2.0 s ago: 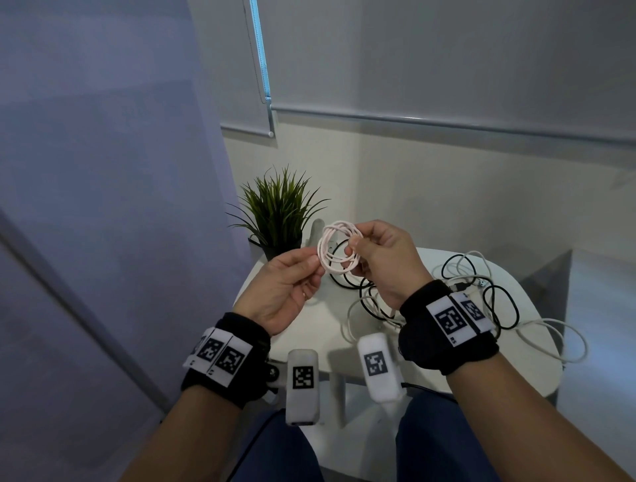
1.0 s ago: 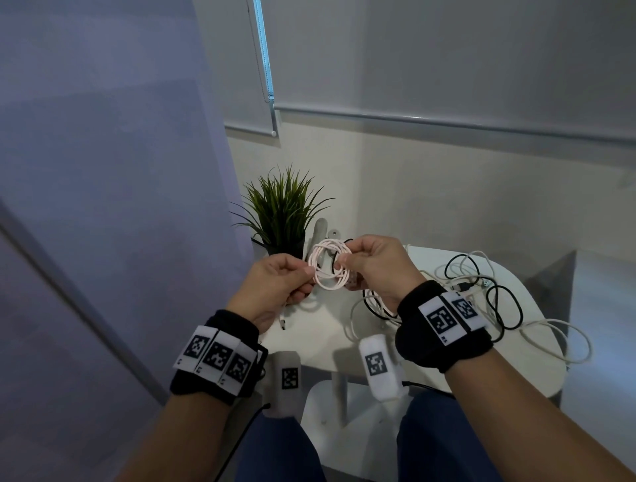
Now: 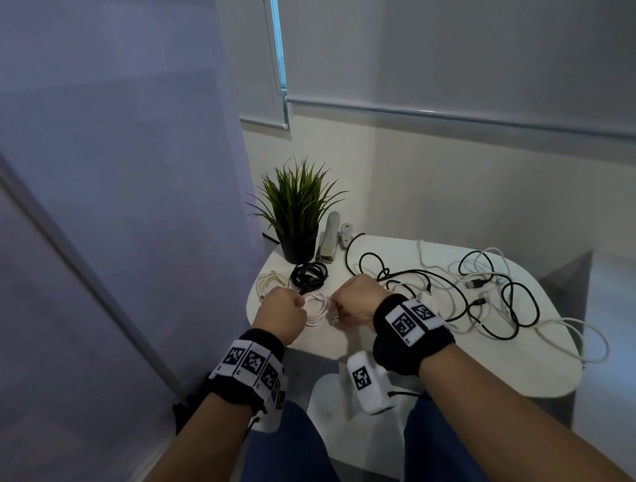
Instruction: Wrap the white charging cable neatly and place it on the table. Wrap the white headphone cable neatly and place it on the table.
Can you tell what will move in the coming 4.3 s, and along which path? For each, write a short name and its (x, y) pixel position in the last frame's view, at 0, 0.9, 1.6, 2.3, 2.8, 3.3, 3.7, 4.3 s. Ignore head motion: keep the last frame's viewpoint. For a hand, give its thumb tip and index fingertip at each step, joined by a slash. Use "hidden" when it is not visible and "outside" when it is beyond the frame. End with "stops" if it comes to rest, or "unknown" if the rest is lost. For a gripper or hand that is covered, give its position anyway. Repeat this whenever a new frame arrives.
off-white cable: (432, 288) (401, 303) (406, 245) (460, 256) (444, 238) (450, 183) (443, 164) (450, 178)
black cable with white plug adapter: (412, 280) (412, 280) (457, 286) (483, 291) (495, 288) stops
left hand: (297, 310)/(305, 305) (380, 315)/(378, 315) (363, 210)/(373, 208) (375, 251)/(382, 240) (433, 238)/(440, 239) (412, 152)/(421, 154) (378, 172)/(387, 175) (422, 227)/(419, 224)
right hand: (333, 299)/(332, 298) (426, 305)/(421, 303) (458, 268)/(454, 264) (466, 235)/(464, 232) (436, 252)/(438, 252) (428, 269)/(428, 260) (450, 226)/(446, 232) (448, 205)/(449, 198)

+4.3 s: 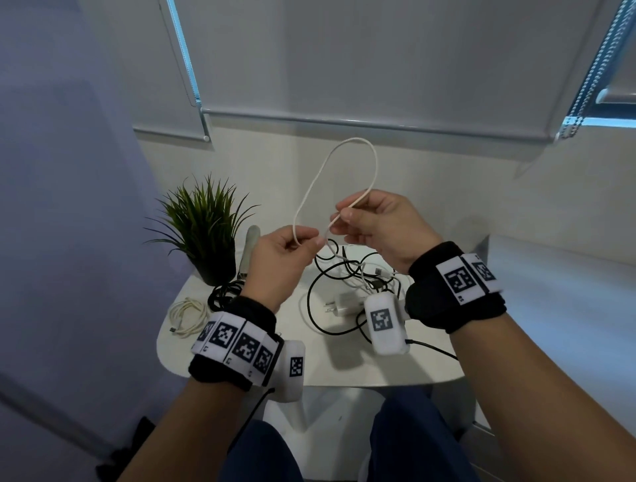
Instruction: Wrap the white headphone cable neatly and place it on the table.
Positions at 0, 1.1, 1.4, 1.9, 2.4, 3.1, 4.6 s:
off-white cable: (336, 189) (289, 178) (249, 177) (265, 189) (266, 193) (239, 179) (287, 208)
left hand: (321, 238)/(318, 235) (274, 199)/(278, 198) (242, 185)/(247, 185) (246, 201)/(255, 205) (251, 210)/(260, 213) (233, 195)/(239, 199) (268, 213)/(273, 214)
right hand: (341, 214)/(339, 207) (363, 260)/(362, 261) (369, 261)/(370, 264) (375, 255)/(366, 252) (365, 244)/(365, 236) (365, 277)/(361, 290) (353, 240)/(357, 257)

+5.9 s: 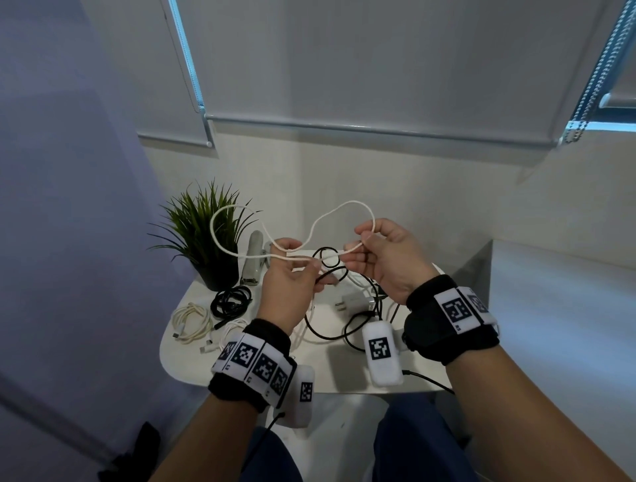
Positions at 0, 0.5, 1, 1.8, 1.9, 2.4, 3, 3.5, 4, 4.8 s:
off-white cable: (298, 238) (358, 232) (342, 229) (370, 237) (367, 236) (341, 225) (367, 234) (346, 208) (379, 233) (352, 226)
left hand: (318, 262)/(304, 247) (334, 284)/(325, 301) (331, 232)/(337, 223) (336, 273)/(342, 267) (340, 282)/(346, 278) (325, 219)/(327, 225) (349, 273)/(358, 259) (334, 232)/(336, 248) (358, 276)/(360, 285) (323, 246)/(335, 246)
right hand: (363, 232)/(357, 231) (385, 214)/(374, 217) (352, 222)/(341, 239) (377, 202)/(375, 206) (374, 206)/(377, 205) (354, 225)/(342, 233) (369, 198)/(354, 214) (357, 230)/(349, 241) (377, 203)/(365, 210) (372, 195)/(364, 225)

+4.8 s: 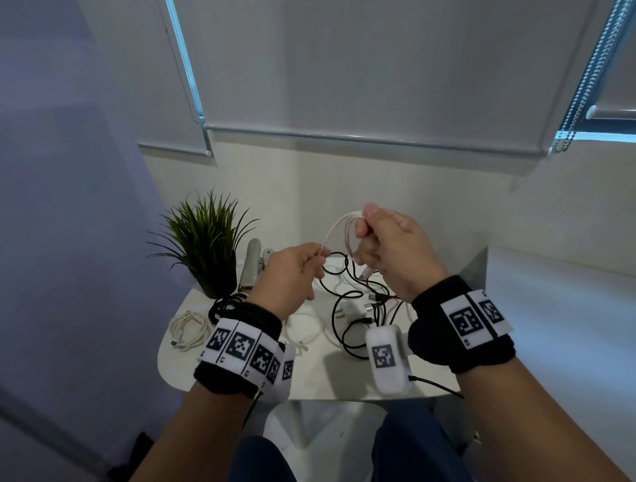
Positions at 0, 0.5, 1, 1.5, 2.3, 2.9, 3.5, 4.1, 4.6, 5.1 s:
off-white cable: (348, 234) (365, 228) (330, 245) (362, 230) (340, 235) (339, 246) (318, 248) (337, 238) (335, 244) (320, 248)
left hand: (320, 254)/(331, 254) (331, 279)/(341, 284) (299, 226)/(312, 225) (317, 271)/(335, 258) (318, 232)/(321, 239) (314, 228)/(329, 264) (309, 225)/(313, 259) (295, 255)/(302, 260) (323, 262)/(338, 253) (342, 272)/(328, 267)
right hand: (367, 204)/(359, 233) (359, 214)/(344, 214) (335, 248)/(343, 276) (370, 199)/(353, 220) (341, 229)/(340, 252) (347, 220)/(336, 235) (334, 247)/(326, 247) (354, 234)/(347, 233) (349, 241)/(339, 241) (338, 243)/(329, 242)

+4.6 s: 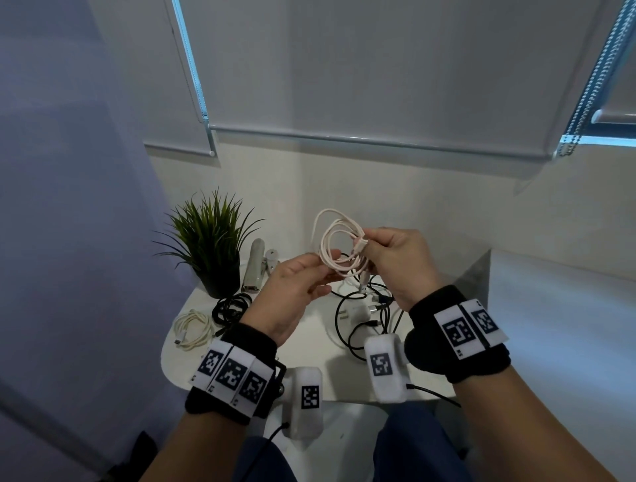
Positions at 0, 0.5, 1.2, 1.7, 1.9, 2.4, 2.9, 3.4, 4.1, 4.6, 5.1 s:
off-white cable: (341, 244) (326, 249) (339, 243) (339, 239) (337, 241) (339, 242) (336, 244) (336, 244) (336, 256) (334, 264) (338, 265)
left hand: (328, 262)/(344, 254) (347, 273)/(333, 267) (337, 296)/(343, 297) (315, 264)/(323, 266) (313, 259)/(318, 257) (332, 268)/(346, 256) (330, 260)/(332, 254) (333, 264)/(326, 254) (320, 259)/(330, 270) (328, 256)/(330, 261) (318, 248)/(312, 221)
right hand: (354, 242)/(345, 242) (344, 244)/(335, 243) (353, 232)/(346, 236) (355, 234)/(348, 231) (353, 235)/(347, 233) (352, 236)/(349, 238) (350, 237)/(353, 231) (348, 235)/(342, 243) (354, 240)/(355, 243) (351, 244)/(350, 244) (346, 245)/(344, 246)

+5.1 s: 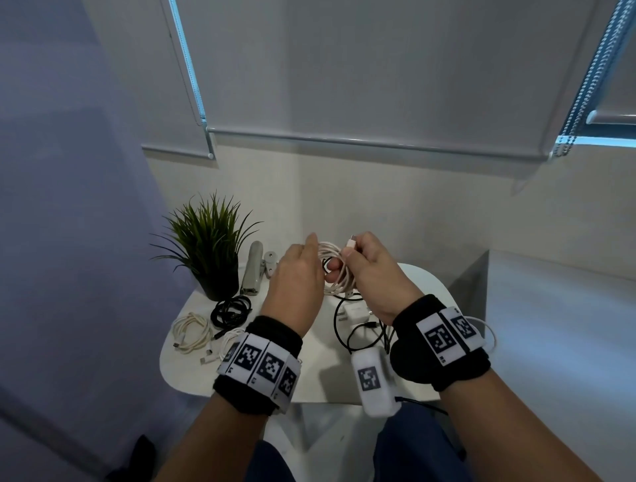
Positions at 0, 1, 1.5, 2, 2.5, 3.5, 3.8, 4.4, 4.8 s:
off-white cable: (336, 267) (347, 273) (326, 276) (329, 276) (340, 275) (335, 281) (332, 283) (326, 286) (319, 277)
left hand: (315, 251)/(310, 223) (333, 255)/(345, 257) (320, 254)/(320, 250) (312, 254)/(323, 251) (327, 269)/(323, 267) (318, 261)/(319, 264) (322, 261)/(323, 260) (329, 274)/(320, 271) (317, 259)/(305, 264)
right hand: (344, 247)/(341, 248) (365, 237)/(364, 240) (335, 259)/(330, 262) (337, 264)/(333, 263) (346, 258)/(342, 253) (337, 264)/(331, 267) (338, 270)/(330, 269) (336, 265)/(329, 268) (334, 267)/(321, 255)

